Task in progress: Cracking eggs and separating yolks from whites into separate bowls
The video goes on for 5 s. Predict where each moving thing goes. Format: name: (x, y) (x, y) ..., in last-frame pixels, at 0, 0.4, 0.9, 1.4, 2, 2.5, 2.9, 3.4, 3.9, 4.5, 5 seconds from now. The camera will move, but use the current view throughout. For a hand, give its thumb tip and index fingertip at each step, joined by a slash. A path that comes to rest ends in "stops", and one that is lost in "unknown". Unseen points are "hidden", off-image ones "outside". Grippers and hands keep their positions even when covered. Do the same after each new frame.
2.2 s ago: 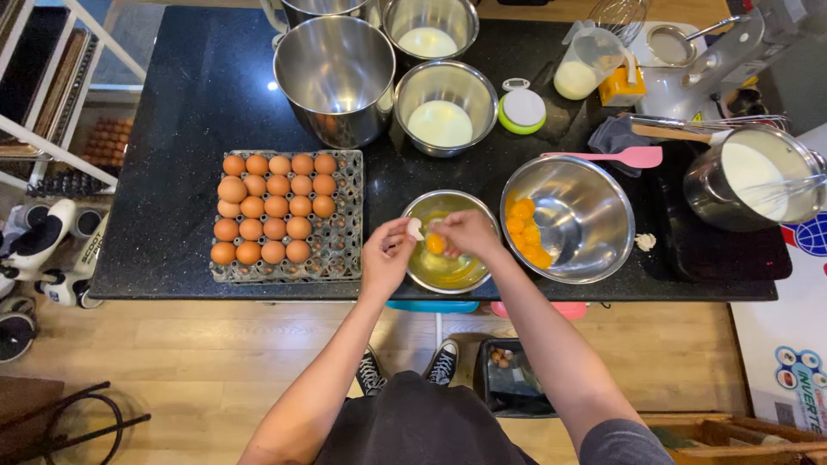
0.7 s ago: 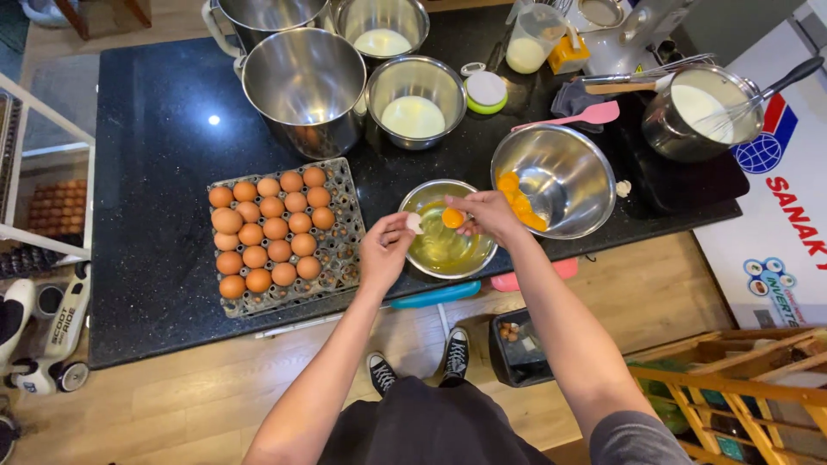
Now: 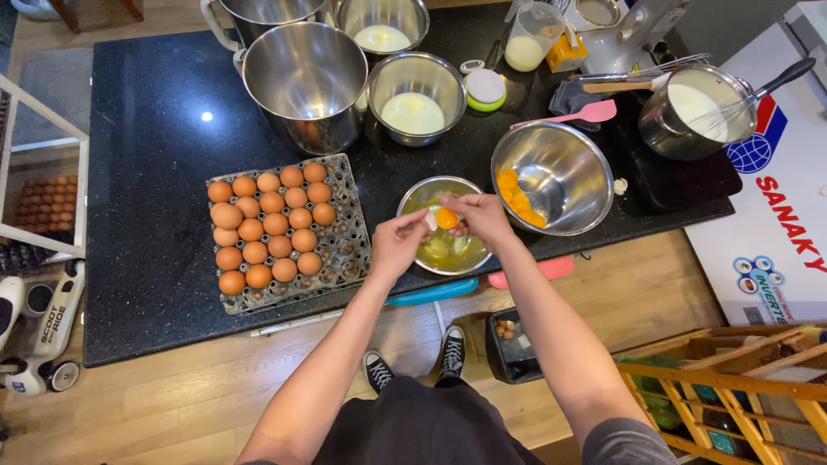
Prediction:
small eggshell half: (430, 220) (427, 224) (433, 216) (455, 207) (446, 212) (449, 197) (443, 206) (444, 205) (441, 208) (437, 215) (448, 210)
large eggshell half: (447, 217) (438, 218) (455, 201) (468, 204) (459, 194) (459, 186) (450, 193) (449, 193) (450, 197) (455, 194) (463, 197)
left hand: (430, 228)/(431, 210) (429, 224)/(429, 210) (428, 219)/(425, 205) (454, 211)/(452, 199) (441, 214)/(438, 207) (447, 200)/(442, 190) (443, 208)/(435, 200) (445, 209)/(438, 200) (442, 213)/(435, 204) (434, 218)/(431, 209) (445, 217)/(439, 202)
right hand: (441, 200)/(446, 209) (433, 201)/(436, 208) (449, 183)/(451, 192) (456, 188)/(461, 195) (448, 178)/(452, 187) (448, 169)/(450, 178) (440, 176)/(440, 184) (442, 176)/(442, 183) (443, 180)/(443, 184) (447, 176)/(444, 184) (451, 181)/(450, 190)

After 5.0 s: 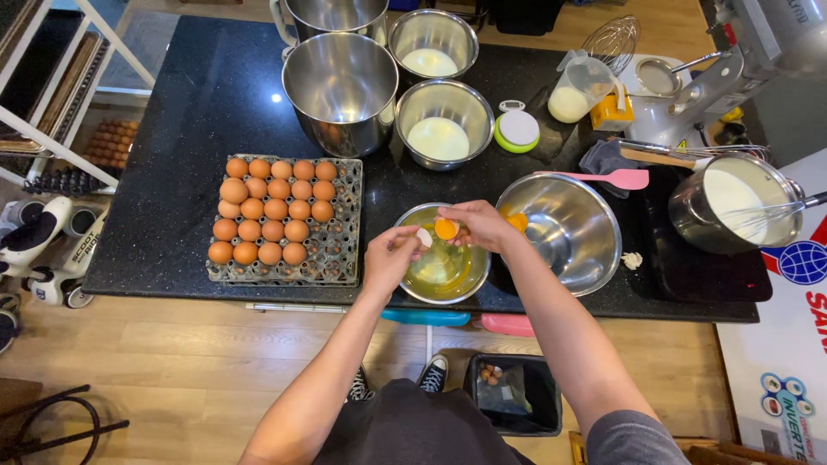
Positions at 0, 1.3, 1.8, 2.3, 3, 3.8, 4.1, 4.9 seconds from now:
small eggshell half: (424, 238) (408, 242) (481, 233) (566, 249) hidden hidden hidden hidden
large eggshell half: (447, 229) (457, 219) (533, 231) (564, 253) hidden hidden hidden hidden
brown egg: (322, 211) (322, 211) (322, 211) (322, 211) (300, 228) (409, 253) (457, 274) (448, 253)
left hand: (418, 243)/(418, 228) (404, 247)/(403, 235) (478, 237)/(473, 227) (582, 259)/(578, 238) (344, 231)/(329, 219) (427, 256)/(414, 247) (467, 272)/(450, 263) (456, 266)/(455, 246)
right hand: (437, 210)/(437, 219) (450, 200)/(449, 207) (526, 228)/(533, 224) (574, 244)/(562, 245) (592, 386)/(580, 394) (463, 280)/(473, 254) (465, 282)/(464, 254) (463, 251)/(462, 244)

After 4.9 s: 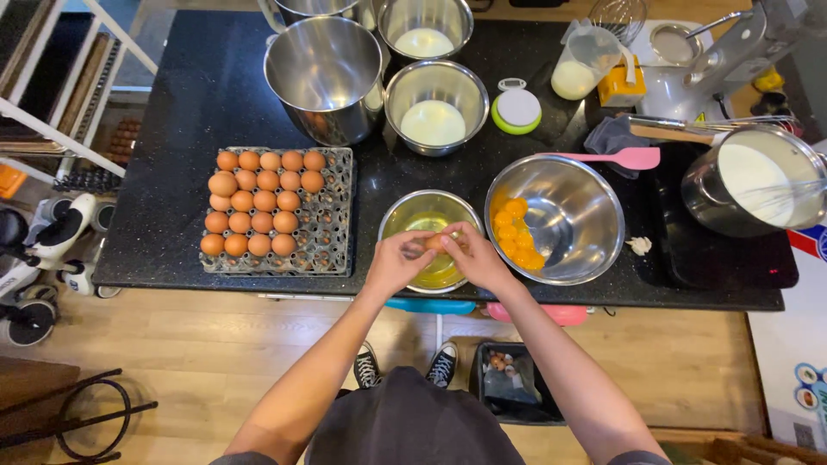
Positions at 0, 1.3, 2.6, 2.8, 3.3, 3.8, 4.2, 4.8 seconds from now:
brown egg: (435, 242) (426, 235) (420, 226) (421, 227) (430, 226) (440, 221) (430, 215) (428, 212)
left hand: (434, 255)/(433, 234) (421, 240)/(417, 226) (395, 226)/(392, 205) (397, 229)/(398, 209) (403, 223)/(414, 207) (414, 219)/(415, 195) (422, 222)/(417, 199) (418, 219)/(411, 196)
right hand: (444, 240)/(445, 232) (436, 240)/(435, 221) (429, 231)/(430, 215) (426, 230)/(429, 215) (440, 232)/(439, 213) (449, 225)/(450, 209) (441, 214)/(444, 198) (455, 217)/(457, 203)

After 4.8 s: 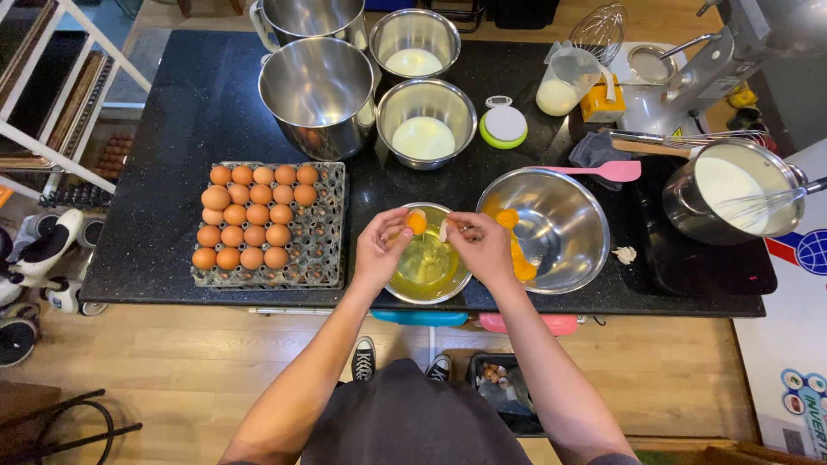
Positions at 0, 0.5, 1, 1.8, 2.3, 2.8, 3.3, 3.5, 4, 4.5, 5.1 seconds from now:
brown egg: (421, 223) (423, 231) (425, 230) (416, 233) (414, 234) (415, 239) (418, 241) (416, 251) (389, 268) (382, 237) (472, 216)
left hand: (412, 230)/(404, 208) (419, 241)/(411, 217) (403, 239)/(396, 217) (404, 243)/(399, 223) (403, 238)/(397, 220) (409, 243)/(405, 225) (392, 238)/(386, 226) (389, 237)/(385, 225) (372, 236)/(370, 224) (354, 228)/(352, 216) (361, 231)/(361, 216)
right hand: (448, 228)/(449, 214) (435, 239)/(434, 219) (437, 229)/(436, 217) (417, 231)/(422, 218) (430, 241)/(429, 223) (425, 241)/(422, 225) (430, 236)/(423, 224) (421, 241)/(417, 230) (390, 258)/(385, 250) (383, 233)/(384, 223) (469, 208)/(464, 198)

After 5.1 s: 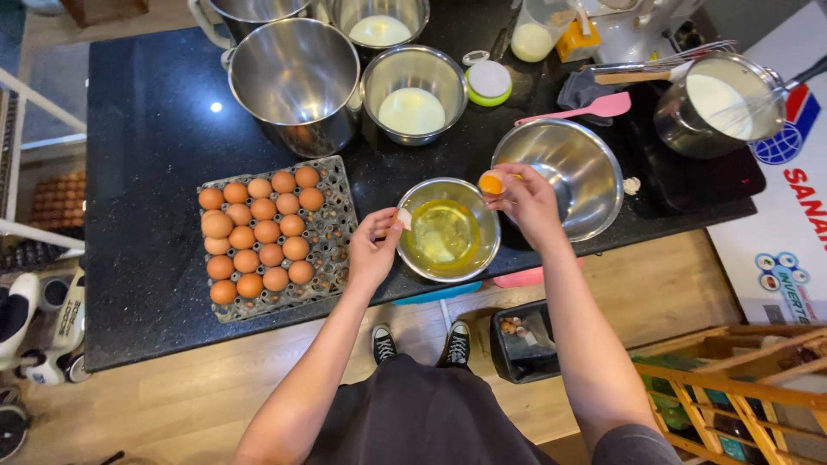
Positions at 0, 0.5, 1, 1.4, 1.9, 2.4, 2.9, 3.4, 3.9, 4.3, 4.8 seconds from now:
brown egg: (491, 183) (534, 191) (553, 217) (584, 309) hidden hidden hidden hidden hidden hidden hidden
brown egg: (310, 199) (310, 199) (310, 199) (323, 202) (341, 205) (483, 242) (471, 227) (453, 227) (451, 229) (451, 230) (449, 216)
left hand: (399, 225)/(393, 210) (461, 216)/(452, 199) (591, 211)/(587, 189) (351, 207)/(342, 175) (364, 216)/(346, 194) (480, 259)/(445, 229) (478, 250)/(469, 222) (462, 241)/(453, 221) (461, 238)/(448, 224) (459, 237)/(443, 225) (453, 229)/(441, 217)
right hand: (507, 176)/(497, 167) (534, 189)/(534, 179) (587, 202)/(587, 201) (632, 305)/(624, 298) (519, 239)/(517, 227) (492, 251)/(485, 228) (478, 233)/(472, 211) (467, 241)/(464, 217) (463, 239)/(462, 217) (464, 240)/(459, 218) (476, 219)/(469, 194)

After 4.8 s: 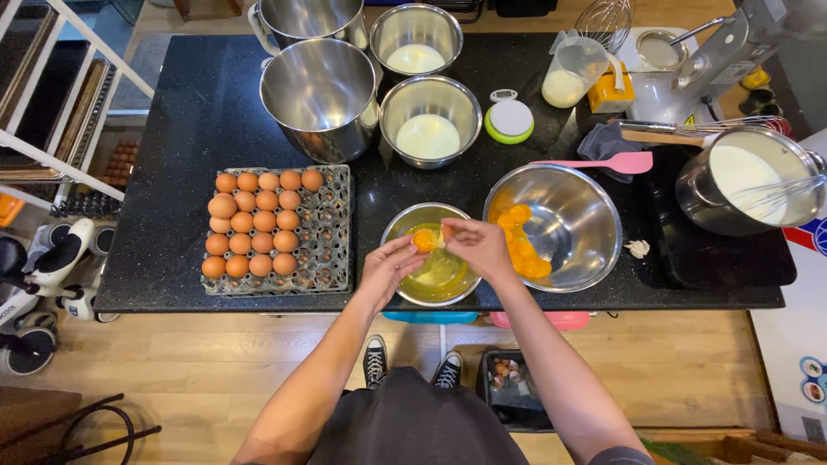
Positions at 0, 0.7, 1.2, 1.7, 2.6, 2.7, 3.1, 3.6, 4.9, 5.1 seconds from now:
brown egg: (430, 238) (422, 229) (437, 230) (450, 226) (421, 218) (422, 219) (436, 225) (445, 225) (430, 231) (422, 231)
left hand: (418, 248)/(414, 235) (415, 240)/(409, 220) (425, 238)/(420, 214) (408, 206)/(404, 184) (413, 228)/(408, 212) (412, 227)/(407, 210) (419, 232)/(417, 209) (413, 228)/(411, 204) (417, 238)/(414, 222) (410, 235)/(409, 224)
right hand: (445, 244)/(445, 219) (478, 213)/(465, 201) (455, 225)/(446, 220) (462, 223)/(455, 218) (454, 222)/(457, 213) (459, 223)/(458, 215) (455, 216)/(447, 214) (454, 217)/(446, 215) (448, 213)/(450, 220) (453, 220)/(454, 225)

